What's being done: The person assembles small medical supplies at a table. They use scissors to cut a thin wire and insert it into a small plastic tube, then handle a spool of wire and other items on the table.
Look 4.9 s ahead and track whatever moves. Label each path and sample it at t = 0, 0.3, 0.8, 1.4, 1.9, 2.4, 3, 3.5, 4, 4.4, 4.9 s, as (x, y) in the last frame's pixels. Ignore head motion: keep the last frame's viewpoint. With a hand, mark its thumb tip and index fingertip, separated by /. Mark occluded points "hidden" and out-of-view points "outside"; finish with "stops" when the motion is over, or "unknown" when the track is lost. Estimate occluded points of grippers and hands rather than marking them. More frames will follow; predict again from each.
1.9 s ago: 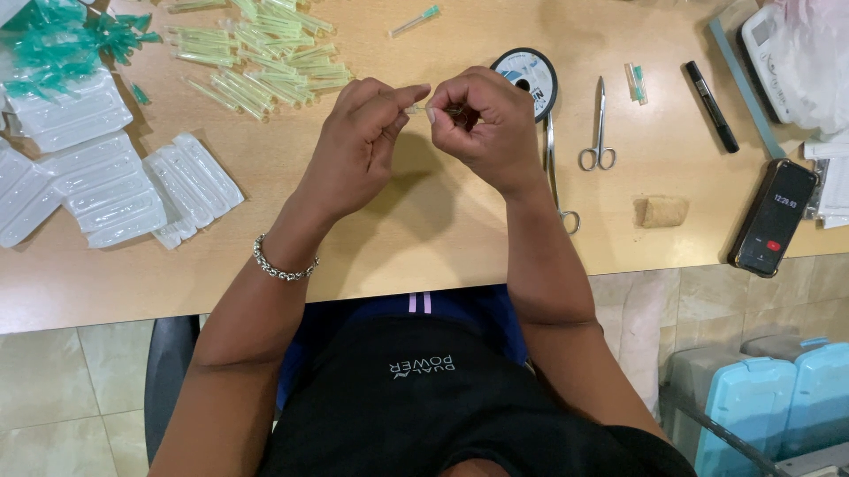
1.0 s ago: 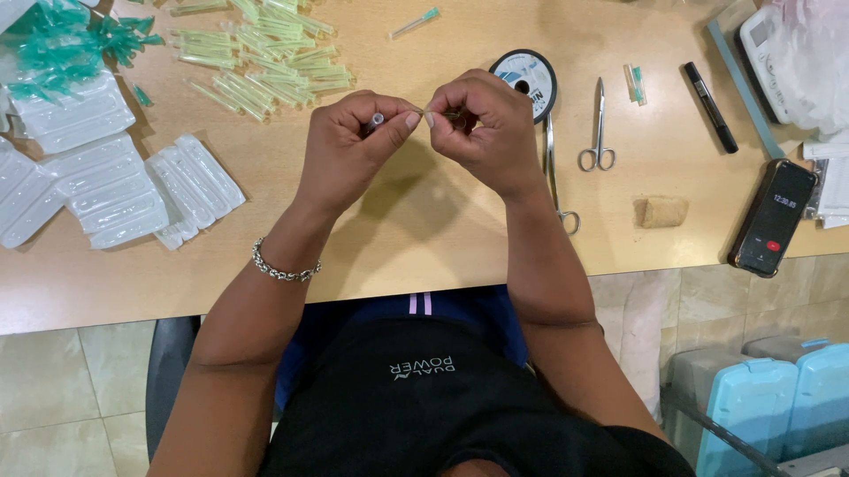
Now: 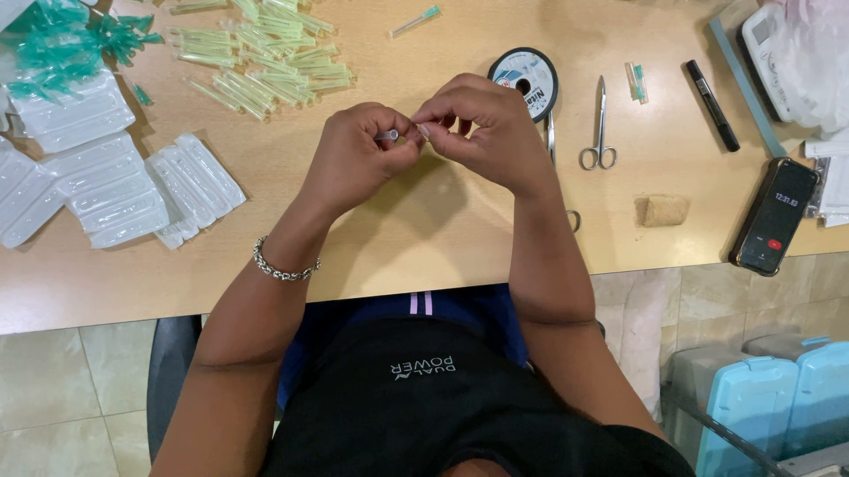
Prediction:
translucent plastic tube: (387, 135) (384, 133) (365, 120) (359, 115) (394, 112) (401, 120) (407, 126) (408, 122) (412, 120) (420, 114) (408, 113)
thin needle with coiled thread: (421, 130) (420, 130) (416, 122) (414, 124) (450, 118) (444, 126) (438, 125) (430, 121) (421, 121) (435, 111) (422, 113)
left hand: (421, 139)/(416, 149) (415, 139)/(414, 148) (410, 122)/(406, 131) (406, 119)/(400, 131) (390, 118)/(411, 84) (397, 120)/(417, 117) (397, 126)/(422, 117) (401, 124)/(420, 114) (407, 124)/(420, 118) (410, 120)/(420, 107) (408, 115)/(415, 101)
right hand: (424, 125)/(416, 121) (431, 130)/(425, 128) (430, 124)/(423, 120) (419, 116)/(421, 120) (450, 118)/(449, 120) (443, 126)/(440, 128) (437, 125)/(436, 125) (432, 119)/(432, 124) (420, 128)/(422, 120) (422, 133)/(441, 105) (432, 110)/(436, 111)

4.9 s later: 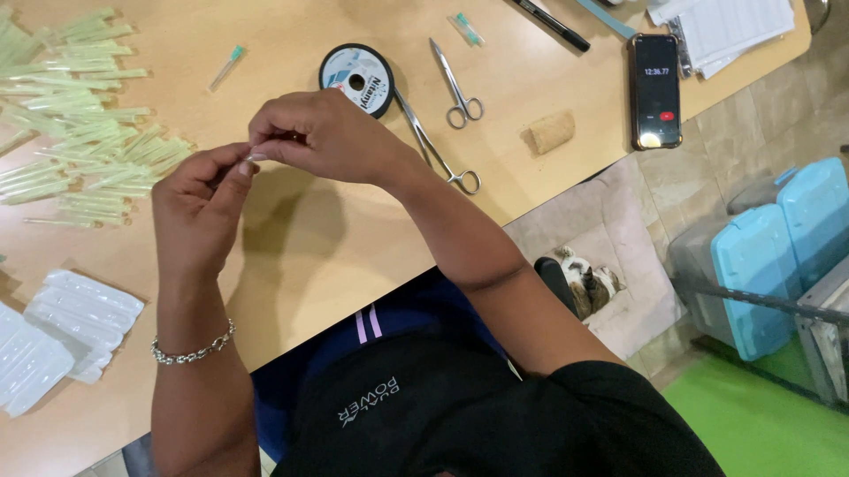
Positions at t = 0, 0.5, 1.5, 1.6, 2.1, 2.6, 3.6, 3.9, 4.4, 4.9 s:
translucent plastic tube: (248, 160) (238, 158) (249, 174) (246, 175) (247, 173) (245, 162) (228, 163) (224, 156) (81, 141) (7, 109)
thin needle with coiled thread: (256, 156) (242, 155) (251, 174) hidden hidden hidden hidden hidden hidden hidden
left hand: (248, 163)/(250, 147) (236, 162)/(239, 156) (256, 171)/(255, 172) (256, 173)/(255, 173) (247, 176)/(247, 173) (245, 163)/(253, 160) (240, 166)/(236, 147) (228, 162)/(233, 147) (81, 142)/(81, 133) outside
right hand: (258, 150)/(263, 149) (253, 173)/(237, 130) (247, 183)/(238, 172) (244, 182)/(237, 170) (247, 175)/(239, 162) (245, 163)/(237, 157) (229, 152)/(222, 150) (236, 151)/(220, 150) (239, 144)/(223, 145) (270, 102)/(258, 103)

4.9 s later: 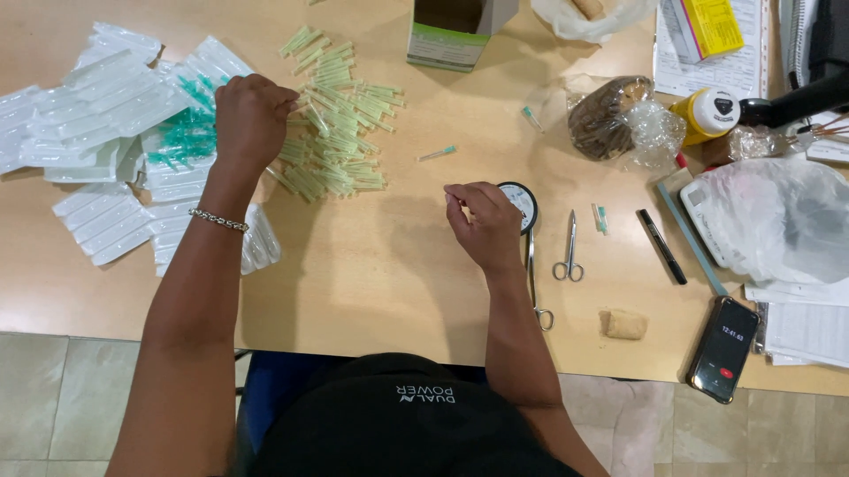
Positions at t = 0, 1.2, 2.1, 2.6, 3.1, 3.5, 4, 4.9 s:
black spool of nylon line: (512, 208) (512, 208) (512, 208) (511, 195) (456, 195) (460, 212) (463, 198) (470, 198)
needle with green hub: (443, 152) (448, 201) (448, 187) stops
clear needle cap: (432, 155) (435, 200) hidden hidden hidden hidden hidden hidden
left hand: (292, 101)/(296, 95) (438, 197)/(444, 201) (418, 206)/(422, 195) (437, 205)/(436, 198) (430, 207)/(440, 195) (425, 205)/(438, 199) (432, 211)/(432, 202) (446, 229)/(449, 212)
right hand: (455, 193)/(449, 191) (450, 197)/(448, 189) (451, 198)/(459, 198) (485, 209)/(521, 170) (425, 229)/(475, 170) (456, 213)/(461, 203) (470, 198)/(467, 200) (463, 213)/(488, 189)

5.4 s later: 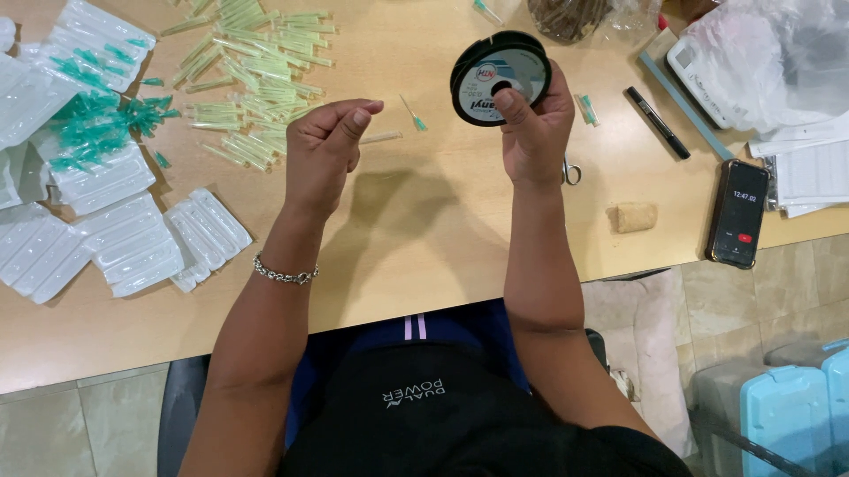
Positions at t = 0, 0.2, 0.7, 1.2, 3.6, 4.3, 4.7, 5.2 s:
black spool of nylon line: (500, 80) (525, 72) (506, 90) (517, 87) (470, 158) (452, 193) (474, 179) (478, 172)
thin nylon line: (418, 105) (415, 91) (370, 73) (372, 79) hidden hidden (443, 162) (440, 161)
left hand: (364, 110)/(376, 107) (335, 95)/(349, 94) (264, 69)/(279, 64) (267, 69)/(275, 68) unknown
right hand: (500, 93)/(516, 60) (525, 87)/(540, 52) (506, 93)/(522, 61) (521, 91)/(536, 61) (457, 149)/(454, 141) (439, 185)/(433, 190) (453, 164)/(451, 160) (460, 146)/(462, 132)

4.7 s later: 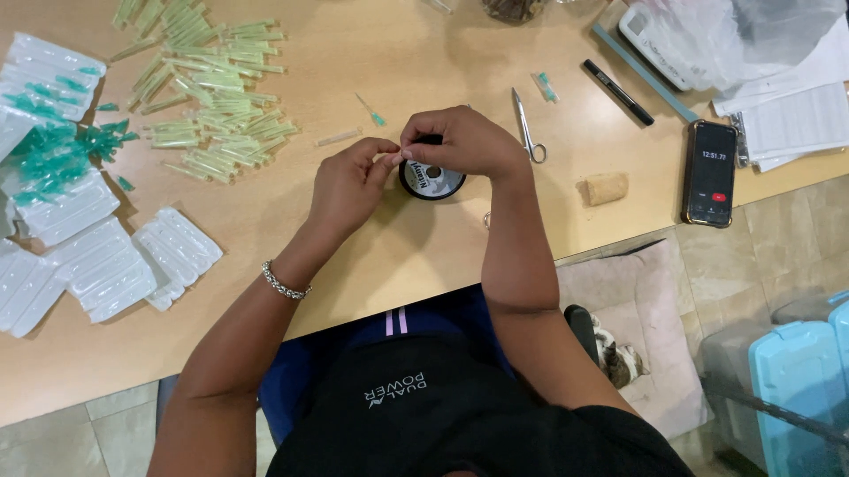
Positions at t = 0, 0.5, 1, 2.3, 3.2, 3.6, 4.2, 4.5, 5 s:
black spool of nylon line: (432, 168) (440, 161) (440, 161) (440, 161) (453, 124) (489, 58) (484, 64) stops
small steel scissors: (525, 130) (525, 130) (526, 124) (466, 183) (519, 150) stops
thin nylon line: (401, 155) (401, 154) hidden hidden hidden hidden (359, 121) stops
left hand: (398, 155)/(396, 154) (390, 157)/(392, 154) (388, 156)/(389, 157) (383, 150)/(384, 153) (387, 152)/(388, 156) (383, 152)/(383, 150) (351, 118)/(355, 117) (359, 131)/(364, 127) (369, 142)/(372, 137)
right hand: (409, 155)/(407, 151) (417, 137)/(418, 124) (529, 156)/(539, 141) (452, 190)/(456, 180) (436, 152)/(441, 96) (452, 80)/(484, 38) (354, 142)/(355, 104) (351, 136)/(361, 101) (353, 147)/(362, 118)

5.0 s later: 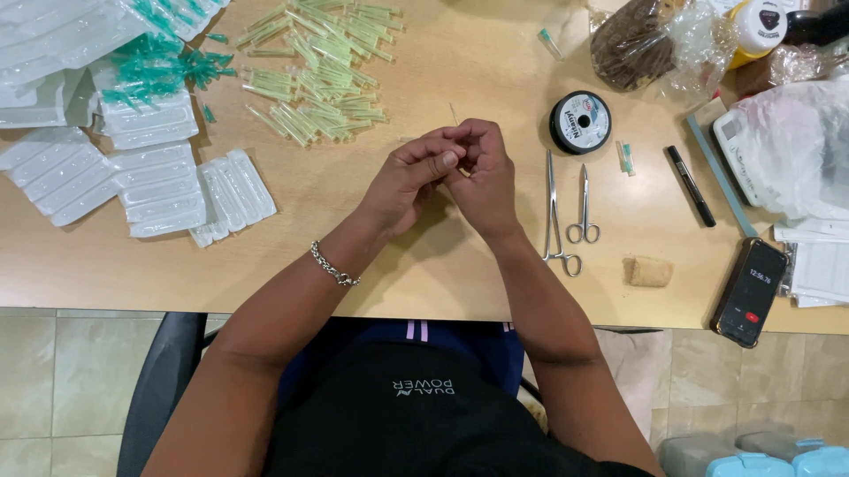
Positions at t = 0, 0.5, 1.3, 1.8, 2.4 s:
left hand: (456, 158)/(459, 154) (433, 128)/(433, 128) (151, 38)/(161, 36) (415, 116)/(415, 114) (452, 138)/(455, 148)
right hand: (438, 157)/(457, 134) (466, 145)/(468, 139) (764, 185)/(743, 201) (586, 105)/(582, 103) (545, 107)/(542, 110)

